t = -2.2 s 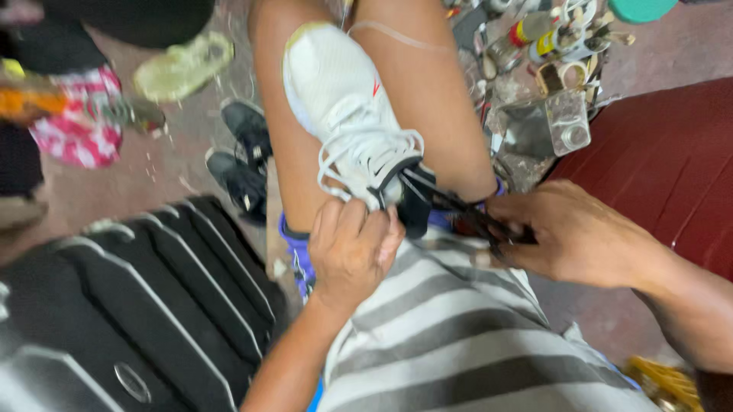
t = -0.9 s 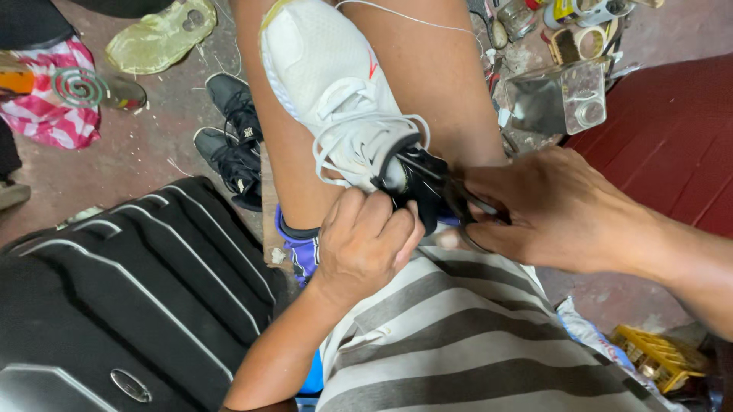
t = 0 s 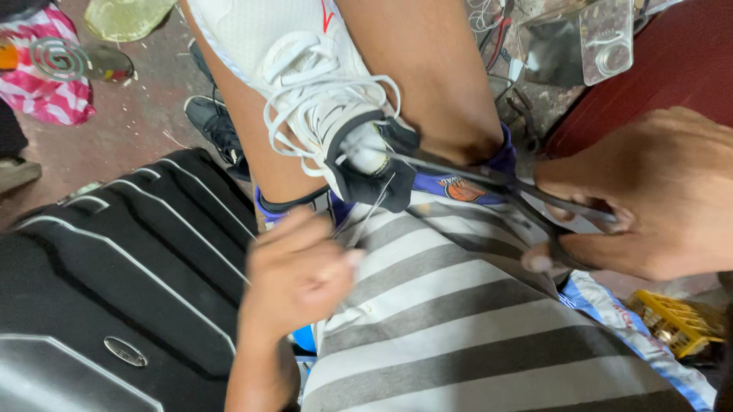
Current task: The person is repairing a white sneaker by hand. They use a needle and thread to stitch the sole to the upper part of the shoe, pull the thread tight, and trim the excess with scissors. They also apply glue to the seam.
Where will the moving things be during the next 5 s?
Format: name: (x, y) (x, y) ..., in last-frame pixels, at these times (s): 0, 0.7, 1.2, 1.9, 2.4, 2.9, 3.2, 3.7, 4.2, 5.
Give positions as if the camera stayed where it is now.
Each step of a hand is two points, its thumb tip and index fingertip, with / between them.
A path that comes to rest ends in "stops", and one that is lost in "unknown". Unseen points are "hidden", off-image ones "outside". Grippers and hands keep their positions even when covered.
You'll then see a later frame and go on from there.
white sneaker: (315, 80) (334, 88) (257, 92) (266, 59) (256, 57) (326, 37) (337, 24) (271, 37) (309, 6) outside
black-handled scissors: (504, 189) (537, 23) (492, 54) hidden hidden hidden hidden hidden hidden hidden
white stitching thread: outside outside outside hidden hidden hidden (320, 144) (276, 139) (240, 135) (300, 31)
left hand: (365, 252)/(324, 272) (432, 178)/(356, 155) (279, 185)/(240, 154) (257, 154)/(234, 88) (255, 169)/(242, 133) (146, 181)/(143, 171) (227, 201)/(216, 190) (272, 153)/(271, 146) (218, 191)/(215, 180) (151, 95)/(145, 88)
right hand: (552, 263)/(575, 219) (527, 59)/(527, 85) (470, 64)/(484, 77) (500, 44)/(496, 49) (426, 20)/outside outside/(298, 2) outside (329, 36)/(297, 17) outside outside

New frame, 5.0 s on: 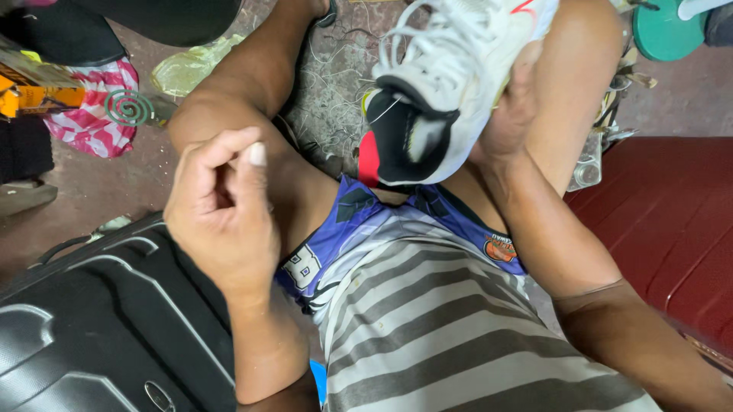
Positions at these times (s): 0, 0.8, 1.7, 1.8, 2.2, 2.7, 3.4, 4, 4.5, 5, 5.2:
white sneaker: (452, 78) (427, 94) (355, 142) (359, 142) (332, 123) (279, 95) (371, 127) (398, 113) (415, 108) (436, 109) (433, 128)
wooden-handled stitching awl: hidden hidden (457, 111) (465, 103) (445, 91) (399, 56) (500, 90) (529, 94) (549, 100) (571, 111) (556, 110)
white stitching thread: (384, 111) hidden hidden hidden (454, 120) (484, 94) (475, 109) (506, 109) (525, 119) (538, 116) hidden
left hand: (255, 144)/(251, 137) (348, 164)/(373, 138) (327, 173)/(335, 156) (327, 175)/(335, 154) (306, 155)/(304, 128) (248, 131)/(235, 86) (318, 164)/(351, 138) (302, 207)/(302, 180) (340, 159)/(340, 142) (368, 189)/(375, 186) (372, 183)/(372, 180)
right hand: (540, 52)/(467, 18) (455, 123)/(433, 65) (429, 115)/(429, 103) (439, 118)/(439, 115) (515, 143)/(506, 148) (661, 125)/(664, 127) (614, 161)/(612, 154) (401, 132)/(419, 139) (423, 124)/(445, 141) (424, 148)/(449, 168) (402, 181)/(428, 191)

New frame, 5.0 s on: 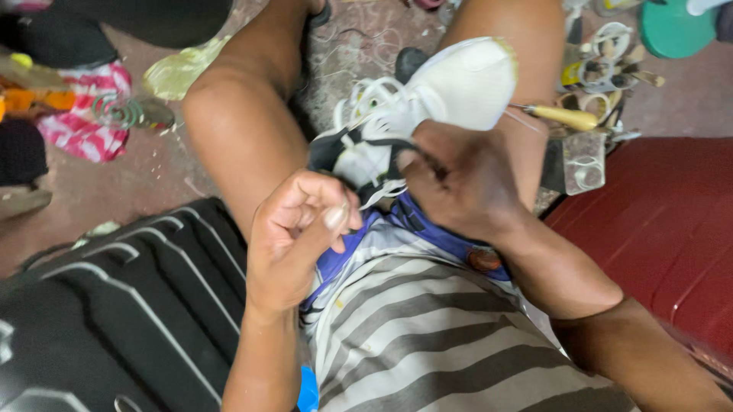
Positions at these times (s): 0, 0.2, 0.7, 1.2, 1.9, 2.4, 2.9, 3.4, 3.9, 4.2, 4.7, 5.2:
white sneaker: (418, 114) (416, 134) (388, 166) (379, 186) (377, 189) (378, 190) (370, 194) (367, 177) (367, 179) (360, 182) (362, 172) (394, 132)
wooden-handled stitching awl: (559, 116) (543, 115) (499, 150) (504, 197) (498, 171) (492, 167) (487, 164) (485, 145) (490, 138) (511, 139) (545, 136) (533, 143)
white stitching thread: (525, 121) hidden hidden hidden hidden hidden hidden hidden hidden (486, 142) (471, 140) (471, 133)
left hand: (345, 202)/(352, 198) (355, 191)/(355, 188) (368, 225)/(369, 211) (357, 239)/(361, 196) (350, 238)/(357, 188) (350, 241)/(360, 190) (342, 239)/(352, 194) (341, 220)/(349, 187) (343, 215)/(351, 193) (342, 214)/(349, 196) (320, 217)/(333, 199) (471, 160)/(479, 132)
right hand: (407, 155)/(433, 174) (384, 191)/(411, 200) (360, 241)/(367, 227) (371, 276)/(383, 250) (517, 185)/(514, 172) (527, 180)/(508, 166) (515, 175)/(502, 171) (503, 154)/(491, 132) (469, 156)/(497, 141) (471, 161)/(534, 144) (502, 141)/(561, 137) (482, 155)/(547, 154)

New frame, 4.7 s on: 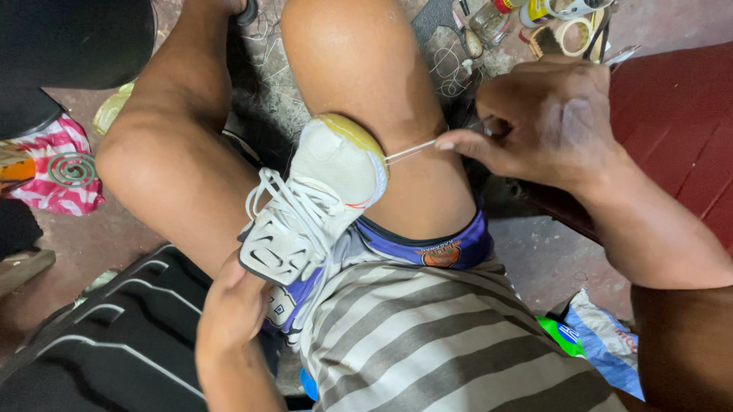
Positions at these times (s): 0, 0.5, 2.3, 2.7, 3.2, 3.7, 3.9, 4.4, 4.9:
white sneaker: (318, 197) (305, 184) (306, 205) (309, 207) (322, 203) (304, 210) (300, 211) (312, 201) (331, 187)
wooden-handled stitching awl: (487, 130) (474, 143) (644, 48) (477, 164) (481, 193) (481, 184) (481, 181) (480, 172) (428, 152)
white stitching thread: (410, 151) (397, 154) (416, 170) (416, 176) (429, 198) (430, 199) (425, 186) (435, 169) hidden
left hand: (284, 254)/(296, 232) (398, 187)/(394, 161) (435, 198)/(395, 94) (430, 197)/(386, 98) (451, 211)/(434, 127) (441, 220)/(404, 128) (440, 212)/(394, 118) (364, 244)/(357, 217) (293, 258)/(288, 258)
right hand: (443, 145)/(506, 128) (423, 167)/(491, 152) (594, 76)/(613, 38) (437, 178)/(436, 167) (437, 192)/(435, 172) unknown

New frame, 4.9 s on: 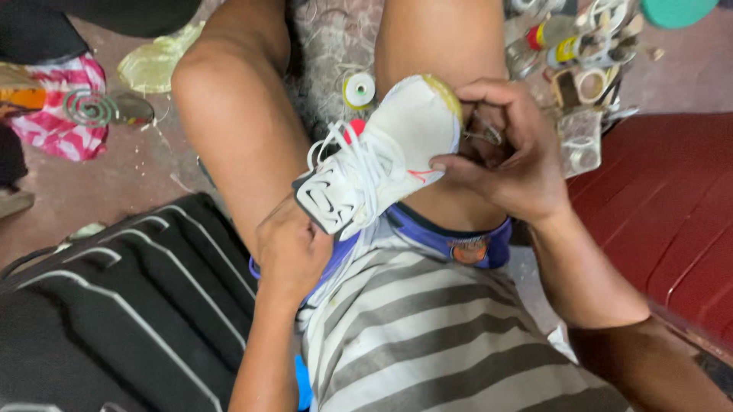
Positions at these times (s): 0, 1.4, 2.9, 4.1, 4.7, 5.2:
white sneaker: (384, 154) (366, 126) (357, 163) (404, 146) (402, 145) (397, 162)
wooden-handled stitching awl: (490, 134) (465, 87) (533, 135) hidden (498, 169) (491, 191)
white stitching thread: hidden (256, 220) (463, 135) (488, 122) (456, 159) (456, 159)
left hand: (324, 222)/(320, 219) (207, 268)/(189, 261) (320, 216)/(310, 202) (429, 181)/(352, 86) (444, 183)/(408, 68) (439, 205)/(407, 91)
right hand: (436, 173)/(468, 102) (425, 128)/(452, 76) (479, 144)/(492, 145) (538, 109)/(516, 106) (469, 169)/(453, 150) (475, 191)/(449, 169)

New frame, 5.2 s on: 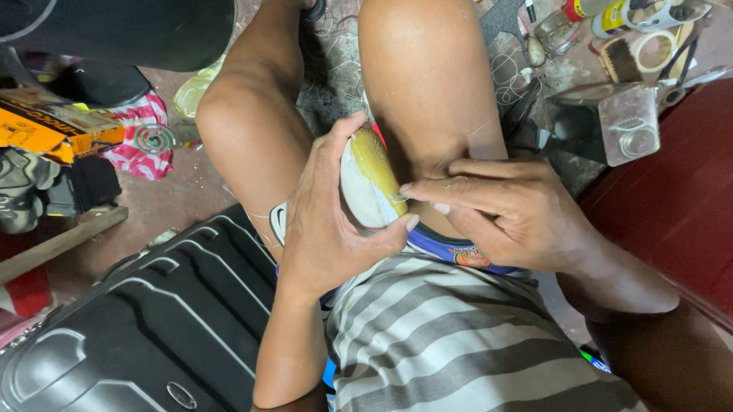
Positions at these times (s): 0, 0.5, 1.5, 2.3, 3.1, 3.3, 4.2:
white sneaker: (361, 183) (395, 179) (356, 196) (359, 194) (376, 185) (375, 192) (385, 192)
wooden-handled stitching awl: (458, 206) (466, 182) (496, 189) (501, 178) (510, 184) (510, 183) (536, 218)
white stitching thread: (399, 198) (399, 198) (261, 234) (244, 261) (245, 260) (251, 291) (280, 258)
left hand: (411, 220)/(357, 115) (424, 202)/(392, 110) (259, 224)/(231, 178) (293, 249)/(290, 235) (316, 272)/(316, 272) (341, 244)/(347, 238) (376, 241)/(381, 206)
right hand: (448, 203)/(414, 185) (489, 193)/(466, 170) (450, 221)/(455, 170) (370, 189)/(366, 179) (363, 216)/(359, 202) (357, 234)/(354, 217) (352, 287)/(341, 258)

